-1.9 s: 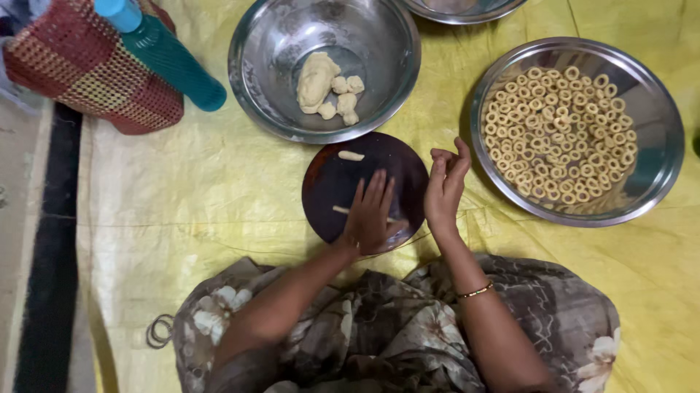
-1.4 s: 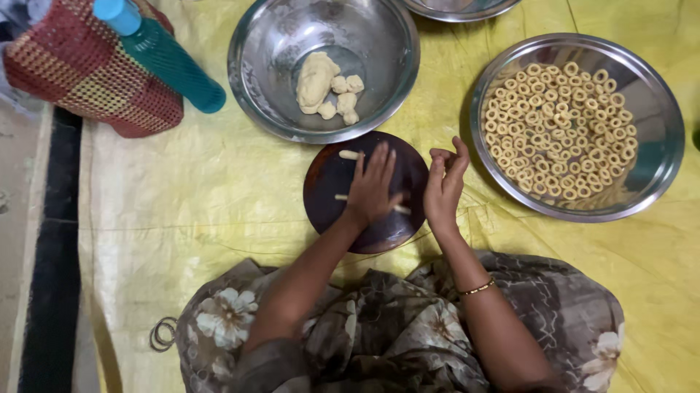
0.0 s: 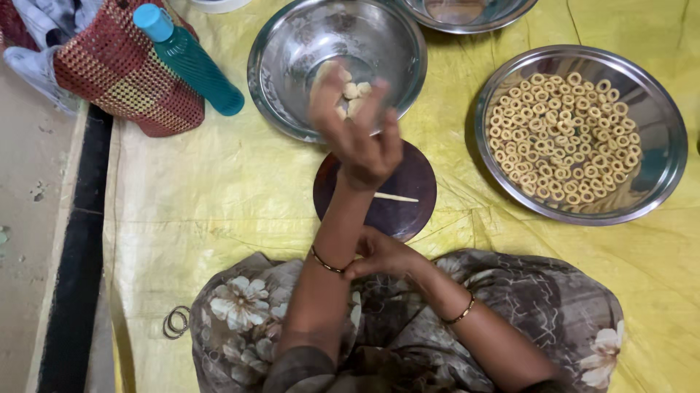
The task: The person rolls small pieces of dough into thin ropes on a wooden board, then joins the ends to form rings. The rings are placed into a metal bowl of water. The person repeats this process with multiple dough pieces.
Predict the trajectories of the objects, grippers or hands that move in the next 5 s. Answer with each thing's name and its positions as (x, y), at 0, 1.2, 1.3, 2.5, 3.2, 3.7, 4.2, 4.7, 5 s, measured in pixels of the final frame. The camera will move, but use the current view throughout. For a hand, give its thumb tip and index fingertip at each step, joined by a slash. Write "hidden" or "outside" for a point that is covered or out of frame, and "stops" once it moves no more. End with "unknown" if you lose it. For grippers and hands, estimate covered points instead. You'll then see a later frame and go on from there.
long thin dough rope: (382, 195) (382, 195) (384, 191) (383, 194) (379, 186) (380, 205) (382, 195) (383, 208) (378, 229)
left hand: (391, 106)/(377, 75) (422, 185)/(408, 145) (412, 157)/(383, 111) (407, 185)/(390, 144) (426, 175)/(413, 137) (429, 231)/(420, 185) (402, 183)/(384, 144) (403, 220)/(389, 178) (392, 264)/(383, 219)
right hand: (347, 278)/(328, 243) (429, 160)/(436, 143) (436, 156)/(446, 142) (428, 154)/(443, 136) (425, 154)/(438, 135) (423, 154)/(435, 136) (422, 157)/(435, 138) (419, 160)/(429, 141) (416, 161)/(428, 142)

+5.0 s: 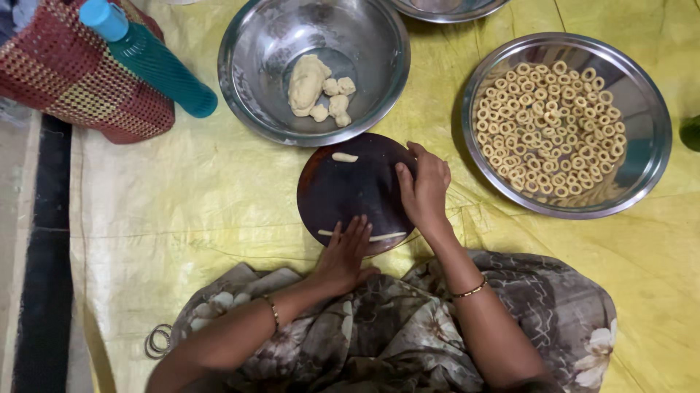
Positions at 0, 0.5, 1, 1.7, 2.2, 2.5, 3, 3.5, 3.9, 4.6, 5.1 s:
long thin dough rope: (362, 237) (365, 189) (368, 209) (377, 204) (377, 187) (381, 193) (376, 202) (374, 189) (375, 184) (375, 200) (374, 183)
left hand: (379, 270)/(367, 224) (390, 164)/(367, 125) (352, 205)/(315, 173) (327, 205)/(311, 199) (315, 196)/(299, 196) (323, 194)/(320, 198) (321, 193)/(312, 193) (351, 204)/(325, 183) (383, 211)/(359, 177) (396, 253)/(378, 210) (404, 205)/(380, 169)
right hand: (399, 166)/(411, 144) (402, 167)/(412, 146) (402, 174)/(413, 155) (381, 192)/(399, 160) (338, 171)/(357, 136) (343, 187)/(362, 152) (340, 211)/(351, 173) (373, 238)/(382, 198) (402, 189)/(425, 154) (418, 162)/(452, 130) (419, 157)/(451, 127)

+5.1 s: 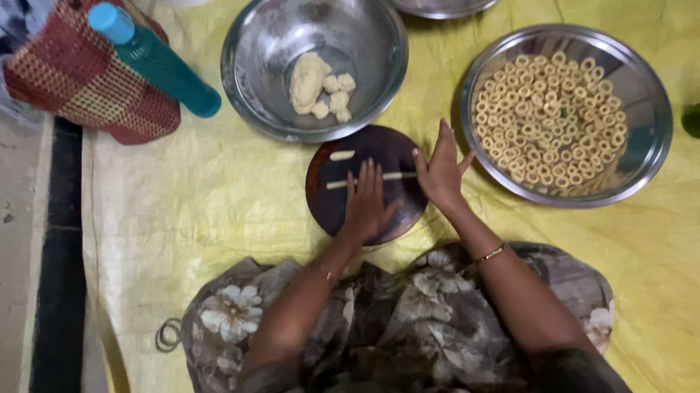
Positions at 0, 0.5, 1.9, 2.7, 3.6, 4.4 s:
long thin dough rope: (372, 179) (370, 183) (370, 201) (368, 191) (368, 191) (366, 180)
left hand: (402, 200)/(377, 165) (407, 202)/(381, 168) (413, 235)/(395, 200) (420, 210)/(392, 175) (416, 201)/(390, 165) (418, 180)/(392, 145)
right hand: (415, 153)/(446, 123) (418, 148)/(450, 118) (424, 140)/(458, 112) (426, 137)/(459, 109) (422, 140)/(454, 111) (420, 144)/(450, 113)

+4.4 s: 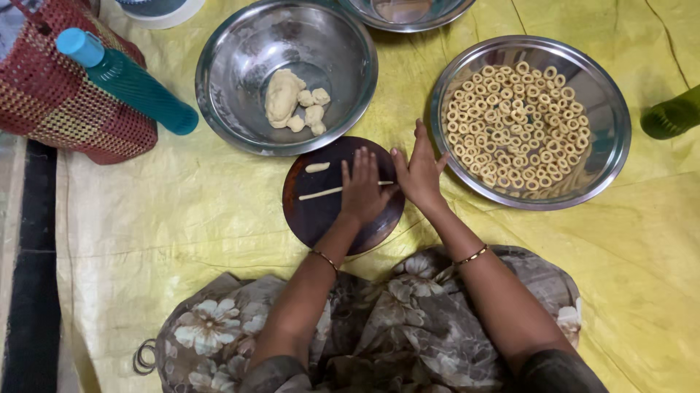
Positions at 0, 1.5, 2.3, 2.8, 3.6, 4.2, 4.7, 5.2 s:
long thin dough rope: (346, 189) (352, 215) (352, 210) (345, 196) (347, 212) stops
left hand: (396, 187)/(370, 153) (393, 238)/(366, 203) (393, 228)/(370, 193) (398, 170)/(385, 139) (409, 220)/(400, 181) (392, 207)/(381, 168) stops
right hand: (394, 152)/(422, 121) (392, 153)/(420, 122) (390, 155)/(416, 124) (391, 154)/(418, 122) (390, 155)/(415, 125) (388, 156)/(413, 126) stops

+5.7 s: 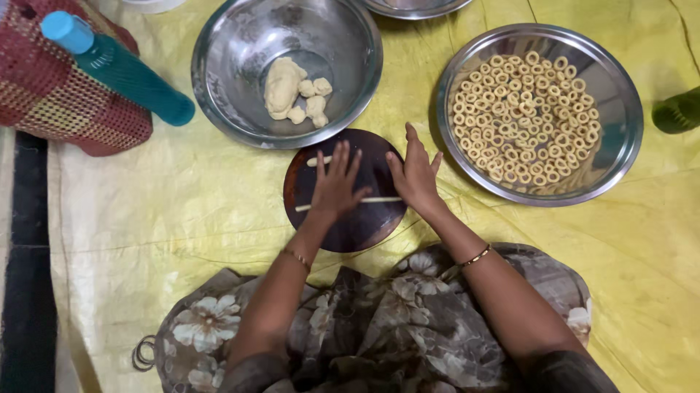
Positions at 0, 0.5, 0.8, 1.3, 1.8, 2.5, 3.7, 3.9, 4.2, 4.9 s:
long thin dough rope: (349, 202) (350, 213) (350, 223) (343, 190) (349, 216) (346, 213) (350, 217) (351, 216) (351, 211) (353, 222)
left hand: (370, 190)/(358, 150) (373, 223)/(367, 180) (376, 240)/(369, 199) (370, 170)/(357, 130) (404, 223)/(391, 179) (399, 218)/(391, 177) (374, 240)/(355, 197) (345, 209)/(312, 171) (355, 209)/(338, 169) (346, 228)/(327, 187)
right hand: (388, 156)/(410, 124) (387, 156)/(406, 126) (385, 158)/(405, 127) (386, 157)/(407, 127) (384, 157)/(405, 127) (395, 147)/(419, 120) (402, 145)/(426, 118) (400, 147)/(424, 120) (398, 148)/(423, 119) (391, 153)/(414, 123)

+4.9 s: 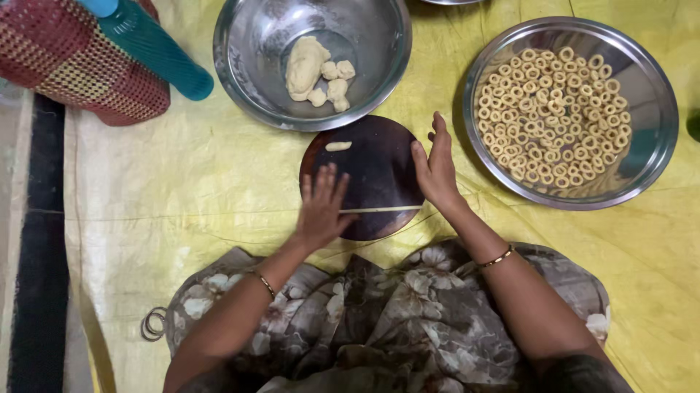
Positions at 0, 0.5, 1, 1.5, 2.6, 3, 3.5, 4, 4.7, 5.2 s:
long thin dough rope: (366, 211) (363, 188) (364, 194) (360, 173) (360, 177) (362, 201) (359, 173) (365, 196) (359, 182) (359, 183)
left hand: (359, 216)/(343, 174) (334, 151)/(301, 120) (375, 240)/(354, 198) (376, 184)/(344, 151) (384, 199)/(359, 162) (386, 241)/(359, 203) (388, 186)/(360, 150) (408, 244)/(384, 201) (403, 207)/(379, 170) (423, 194)/(400, 158)
right hand: (413, 143)/(439, 114) (414, 144)/(435, 117) (412, 143)/(432, 116) (415, 143)/(440, 115) (421, 140)/(449, 113) (419, 139)/(445, 113) (419, 138)/(445, 113) (419, 140)/(445, 113) (427, 135)/(448, 111) (428, 134)/(450, 109)

